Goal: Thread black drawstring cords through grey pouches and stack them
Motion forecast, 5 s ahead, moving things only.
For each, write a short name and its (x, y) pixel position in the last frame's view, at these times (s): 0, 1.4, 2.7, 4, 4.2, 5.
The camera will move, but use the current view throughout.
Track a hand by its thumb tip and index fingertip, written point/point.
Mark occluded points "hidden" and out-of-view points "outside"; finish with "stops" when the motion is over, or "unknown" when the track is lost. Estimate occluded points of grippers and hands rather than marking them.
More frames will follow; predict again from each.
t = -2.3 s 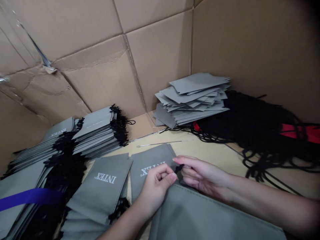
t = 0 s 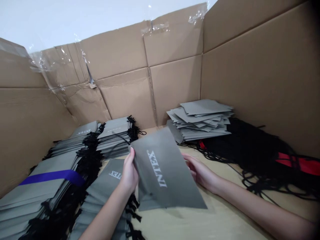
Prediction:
grey INTEX pouch with black drawstring: (164, 171) (166, 219) (167, 222) (162, 220) stops
left hand: (138, 149)/(145, 149) (168, 176)/(167, 185) (169, 178)/(163, 185) (170, 180)/(166, 189) (170, 181)/(167, 189) (174, 184)/(177, 195)

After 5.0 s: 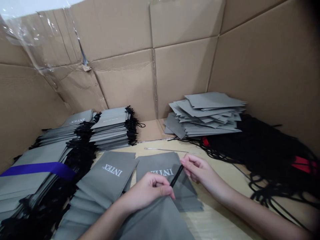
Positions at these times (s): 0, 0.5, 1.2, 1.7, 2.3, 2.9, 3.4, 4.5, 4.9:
grey INTEX pouch with black drawstring: (158, 223) (176, 216) (178, 223) (183, 216) (187, 213) (175, 213) (166, 215) (181, 226) (181, 227)
left hand: (175, 187)/(176, 199) (178, 188)/(179, 205) (174, 193)/(174, 199) (173, 177)/(169, 191) (172, 173)/(172, 185) (173, 184)/(168, 180) (176, 198)/(173, 183) (164, 183)/(167, 175) (166, 181)/(166, 178)
right hand: (180, 159)/(188, 171) (177, 196)/(189, 198) (176, 181)/(188, 192) (172, 187)/(171, 178) (172, 186)/(175, 184) (180, 181)/(172, 183) (179, 194)/(173, 201) (171, 183)/(171, 185) (174, 184)/(172, 185)

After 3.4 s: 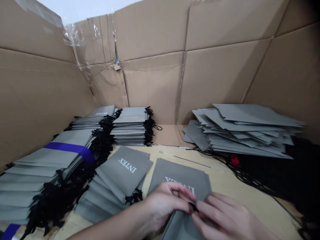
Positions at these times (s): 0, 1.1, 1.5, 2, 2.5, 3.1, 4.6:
grey INTEX pouch with black drawstring: (182, 229) outside outside outside outside outside outside
left hand: (197, 215)/(194, 198) (182, 194)/(186, 186) (185, 193)/(185, 190) (191, 201)/(190, 195) (191, 203)/(186, 200) (203, 203)/(187, 199) (196, 203)/(186, 201)
right hand: (200, 212)/(192, 218) (190, 197)/(190, 198) (194, 199)/(192, 199) (197, 189)/(191, 191) (193, 196)/(199, 205) (196, 198)/(195, 201) (191, 191)/(196, 204)

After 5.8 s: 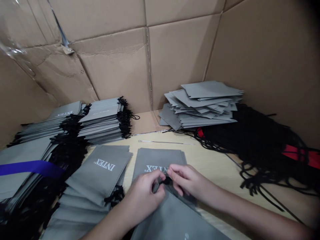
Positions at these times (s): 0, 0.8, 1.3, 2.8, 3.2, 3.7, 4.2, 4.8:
grey INTEX pouch with black drawstring: (174, 221) (165, 218) (163, 217) (170, 222) (174, 221) (166, 224) (167, 228) (156, 230)
left hand: (163, 186)/(168, 184) (170, 177)/(164, 179) (166, 180)/(169, 176) (169, 178)/(165, 186) (170, 182)/(161, 190) (173, 185)/(161, 191) (173, 186)/(163, 198) (166, 184)/(168, 192)
right hand: (167, 171)/(171, 184) (168, 168)/(175, 182) (170, 171)/(175, 181) (165, 176)/(174, 189) (172, 167)/(187, 180) (166, 195)/(167, 195) (172, 189)/(175, 191) (171, 173)/(172, 182)

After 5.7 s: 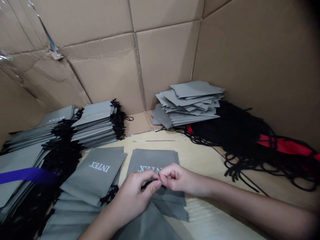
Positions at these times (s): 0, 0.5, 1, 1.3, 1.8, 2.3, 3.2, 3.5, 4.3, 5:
grey INTEX pouch with black drawstring: (149, 225) (151, 225) (152, 220) (154, 219) (158, 216) (159, 218) (135, 191) (99, 167) stops
long metal threading needle: (154, 141) (154, 141) (154, 141) (154, 141) (154, 141) (154, 141) (154, 141) (154, 141) (158, 142) (159, 148)
left hand: (162, 182)/(162, 188) (163, 180)/(162, 193) (160, 175)/(160, 182) (159, 173)/(159, 182) (159, 175)/(158, 188) (162, 180)/(160, 195) (102, 150)/(106, 143) (73, 172)/(71, 169) (103, 178)/(107, 168) (134, 149)/(137, 152)
right hand: (159, 186)/(172, 189) (165, 184)/(175, 189) (161, 184)/(163, 179) (159, 176)/(166, 185) (159, 182)/(153, 166) (161, 191)/(167, 187) (166, 149)/(163, 153) (171, 150)/(168, 155) (171, 143)/(171, 144) (174, 143)/(173, 149)

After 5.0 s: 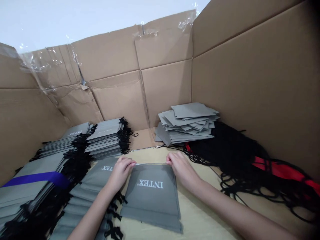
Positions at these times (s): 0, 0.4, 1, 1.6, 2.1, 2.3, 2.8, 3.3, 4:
long metal threading needle: (156, 163) (161, 171) (161, 173) (161, 174) (166, 177) (166, 177) (166, 179) (167, 178) (169, 179)
left hand: (134, 162)/(137, 165) (138, 167)/(139, 175) (144, 174)/(145, 175) (145, 174)/(145, 177) (144, 175)/(145, 180) (145, 174)/(146, 179) (146, 175)/(145, 179) (145, 175)/(148, 178) (148, 176)/(149, 182)
right hand: (169, 159)/(169, 165) (159, 170)/(160, 170) (159, 173)/(157, 174) (158, 175)/(157, 176) (161, 176)/(151, 177) (159, 176)/(152, 177) (157, 175)/(152, 176) (162, 178)/(150, 178) (166, 180)/(151, 177)

